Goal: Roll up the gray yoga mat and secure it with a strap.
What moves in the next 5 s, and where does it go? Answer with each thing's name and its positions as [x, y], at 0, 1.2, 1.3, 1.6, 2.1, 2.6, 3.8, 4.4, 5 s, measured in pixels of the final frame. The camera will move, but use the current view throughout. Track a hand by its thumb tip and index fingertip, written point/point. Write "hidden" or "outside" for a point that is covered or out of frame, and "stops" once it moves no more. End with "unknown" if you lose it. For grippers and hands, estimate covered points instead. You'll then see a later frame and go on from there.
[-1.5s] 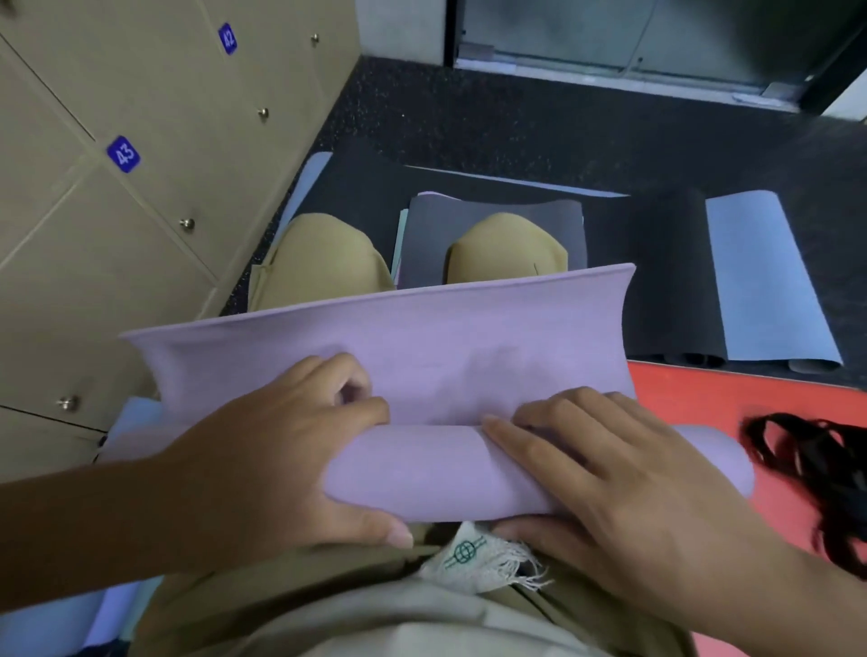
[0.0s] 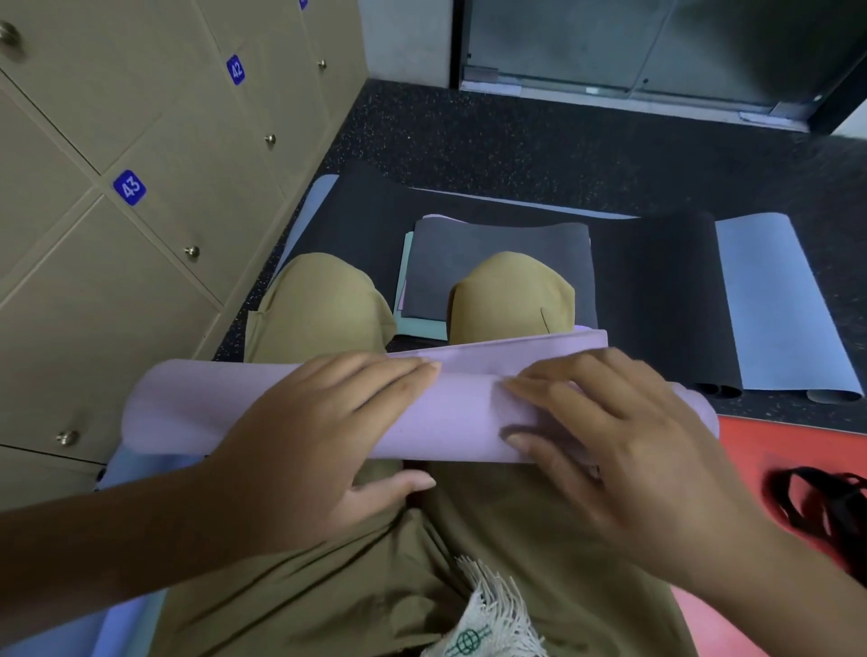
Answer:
lavender yoga mat: [427, 410] [404, 308] [417, 287] [522, 164] [592, 124] [507, 253] [552, 274] [590, 272] [614, 313]
left hand: [431, 472]/[423, 369] [486, 355]/[457, 297] [503, 328]/[470, 276] [592, 196]/[544, 154] [619, 171]/[599, 107] [516, 305]/[491, 216] [616, 264]/[550, 173] [682, 221]/[601, 154] [725, 301]/[697, 159]
right hand: [524, 423]/[520, 387] [570, 294]/[585, 267] [588, 266]/[618, 221] [705, 75]/outside outside [515, 184]/outside [602, 174]/[637, 81] [654, 171]/[670, 108] outside/[842, 191]

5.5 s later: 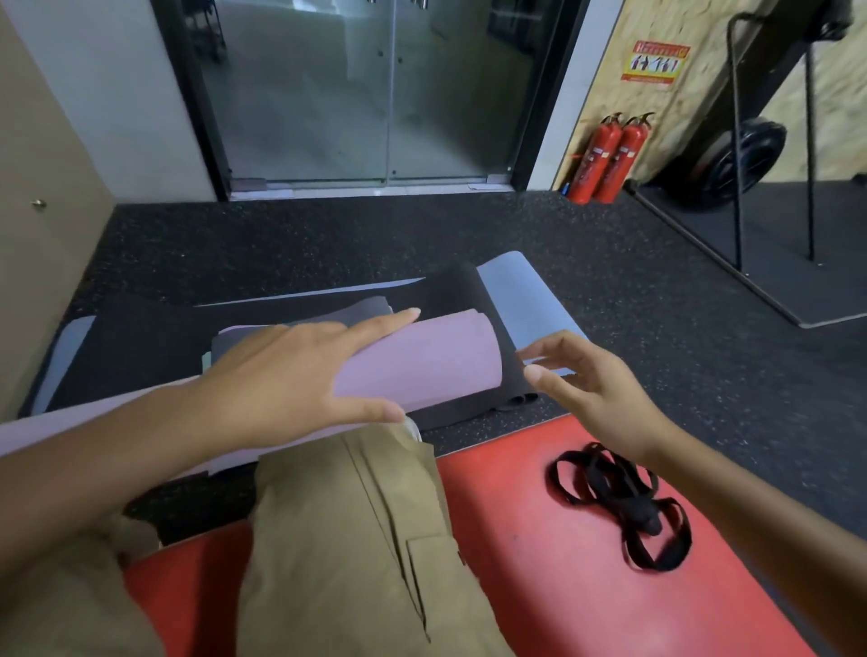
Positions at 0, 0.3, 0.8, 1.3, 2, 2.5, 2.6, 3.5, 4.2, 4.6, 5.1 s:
lavender yoga mat: [251, 400] [247, 449] [231, 464] [232, 461] [230, 463] [224, 462] [225, 463] [183, 481] [179, 473] [176, 474] [183, 426]
black elastic strap: [577, 475] [580, 492] [572, 461] [505, 475] [468, 468] [471, 446] [474, 443] [406, 421] [384, 413] [371, 422] [316, 358]
left hand: [410, 413]/[421, 299] [382, 472]/[401, 358] [372, 473]/[383, 370] [362, 470]/[378, 370] [361, 468]/[377, 369] [358, 470]/[374, 370] [360, 470]/[376, 371] [319, 518]/[331, 398] [283, 493]/[300, 379] [285, 498]/[304, 383] [263, 443]/[262, 345]
right hand: [527, 370]/[524, 362] [549, 475]/[570, 475] [549, 463]/[565, 479] [518, 461]/[494, 438] [452, 464]/[443, 427] [437, 454]/[443, 420] [440, 455]/[446, 413] [389, 445]/[377, 400] [373, 439]/[402, 362] [357, 405]/[356, 395] [325, 387]/[373, 287]

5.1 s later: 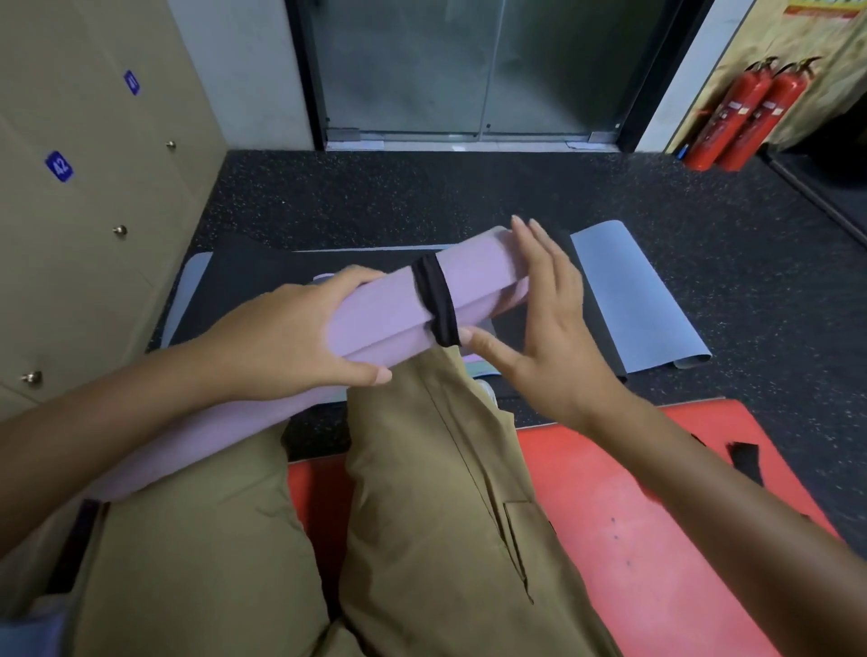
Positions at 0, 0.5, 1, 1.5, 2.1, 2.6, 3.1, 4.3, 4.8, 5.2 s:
lavender yoga mat: [325, 350] [309, 328] [301, 334] [149, 291] outside outside outside outside outside hidden
black elastic strap: [436, 299] [429, 246] [392, 269] [258, 228] outside outside outside outside hidden hidden
left hand: [396, 376]/[394, 279] [393, 340]/[382, 246] [394, 342]/[363, 230] [306, 327]/[270, 160] outside outside outside outside [74, 308]/[58, 301] [217, 292]/[207, 288]
right hand: [459, 327]/[514, 227] [465, 220]/[486, 206] [399, 246]/[469, 214] [359, 225]/[394, 209] [79, 307]/[92, 239] outside outside outside [212, 272]/[213, 261] [311, 309]/[310, 299]

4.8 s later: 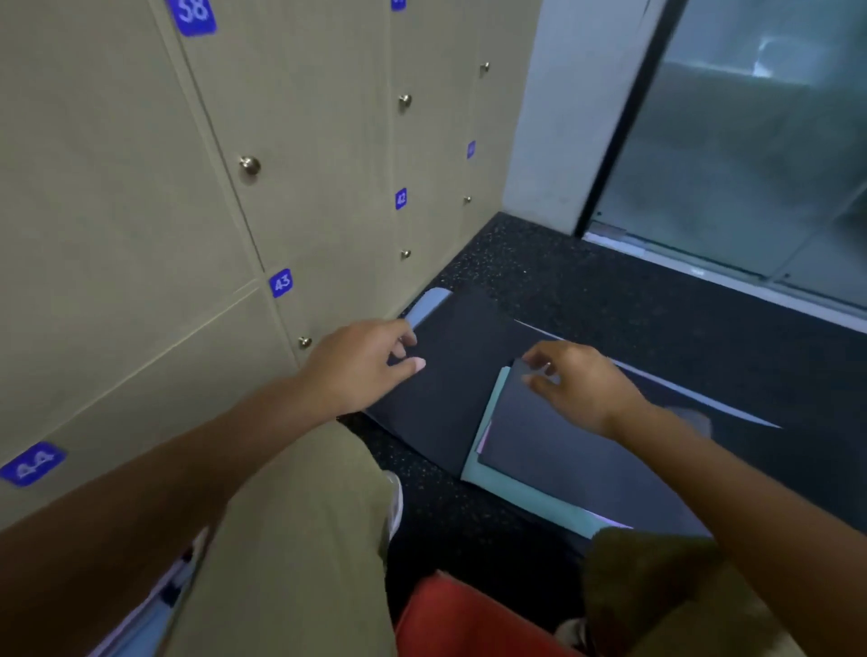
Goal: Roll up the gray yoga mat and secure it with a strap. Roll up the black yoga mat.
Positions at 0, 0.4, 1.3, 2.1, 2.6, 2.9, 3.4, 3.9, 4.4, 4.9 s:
gray yoga mat: [596, 454] [596, 454] [611, 470] [621, 440] [684, 421] [645, 405] [571, 402] [581, 381] [600, 401] [659, 401]
left hand: [422, 361]/[411, 347] [503, 382]/[492, 371] [546, 395]/[521, 398] [574, 397]/[556, 386] [641, 421]/[610, 399] [609, 382]/[585, 383] [604, 318]/[580, 323] [586, 287]/[576, 288] [642, 272]/[640, 267] [699, 292]/[692, 301]
right hand: [525, 376]/[526, 362] [554, 425]/[554, 413] [536, 492]/[543, 465] [582, 438]/[576, 438] [669, 398]/[653, 401] [653, 371]/[653, 354] [620, 415]/[622, 403] [640, 339]/[638, 347] [720, 289]/[719, 293] outside

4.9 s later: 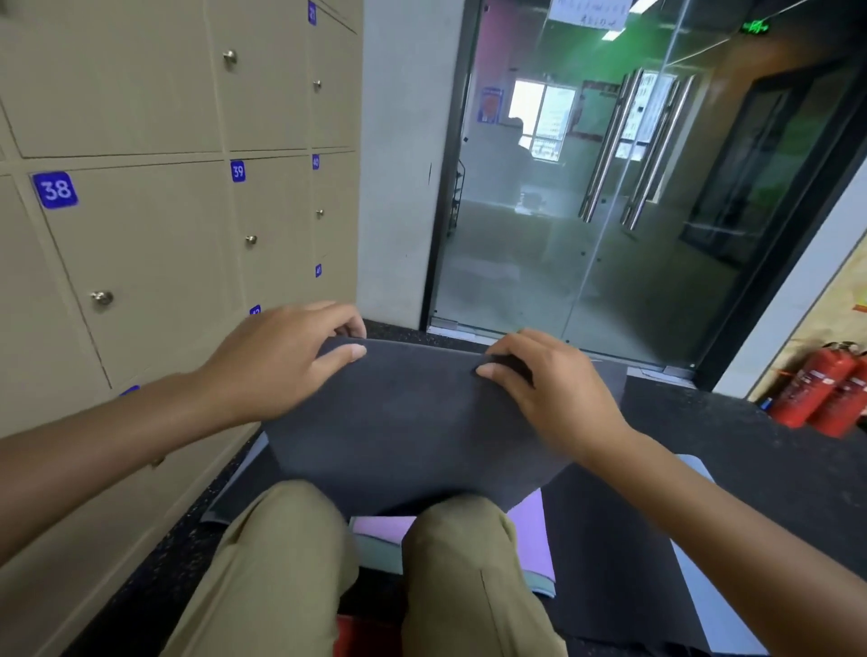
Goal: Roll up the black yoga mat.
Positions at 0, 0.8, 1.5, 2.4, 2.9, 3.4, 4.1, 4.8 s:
gray yoga mat: [427, 427] outside outside outside outside outside [373, 616] [373, 607]
left hand: [357, 344]/[353, 349] outside outside outside outside outside outside outside
right hand: [483, 365]/[491, 363] outside outside outside outside outside outside outside

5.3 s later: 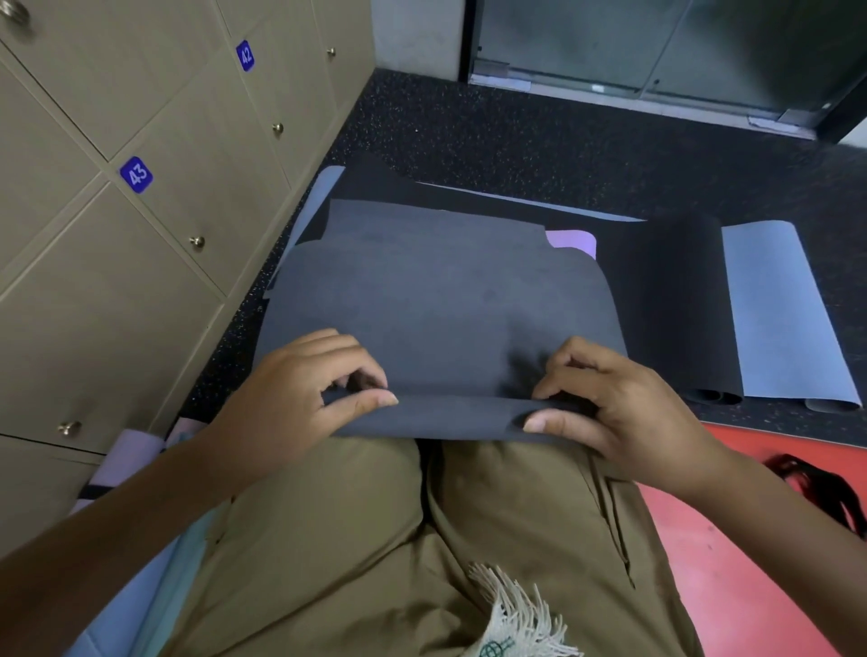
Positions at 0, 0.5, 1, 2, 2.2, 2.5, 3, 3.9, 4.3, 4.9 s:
gray yoga mat: [440, 325] [442, 309] [449, 301] [451, 285] [452, 282] [451, 277] [455, 273] [447, 259] [449, 244] [445, 229]
left hand: [393, 388]/[378, 389] [397, 408]/[376, 375] [394, 374]/[390, 363] [406, 334]/[398, 330] [409, 323]/[406, 313] [409, 322]/[417, 303] [431, 323]/[418, 293] [445, 300]/[425, 270] [445, 255]/[428, 264] [442, 267]/[421, 232]
right hand: [528, 415]/[537, 399] [526, 376]/[544, 379] [507, 386]/[544, 368] [505, 362]/[529, 329] [509, 348]/[522, 323] [515, 318]/[512, 315] [516, 307]/[527, 300] [509, 262]/[522, 272] [505, 274]/[517, 261] [500, 227]/[510, 235]

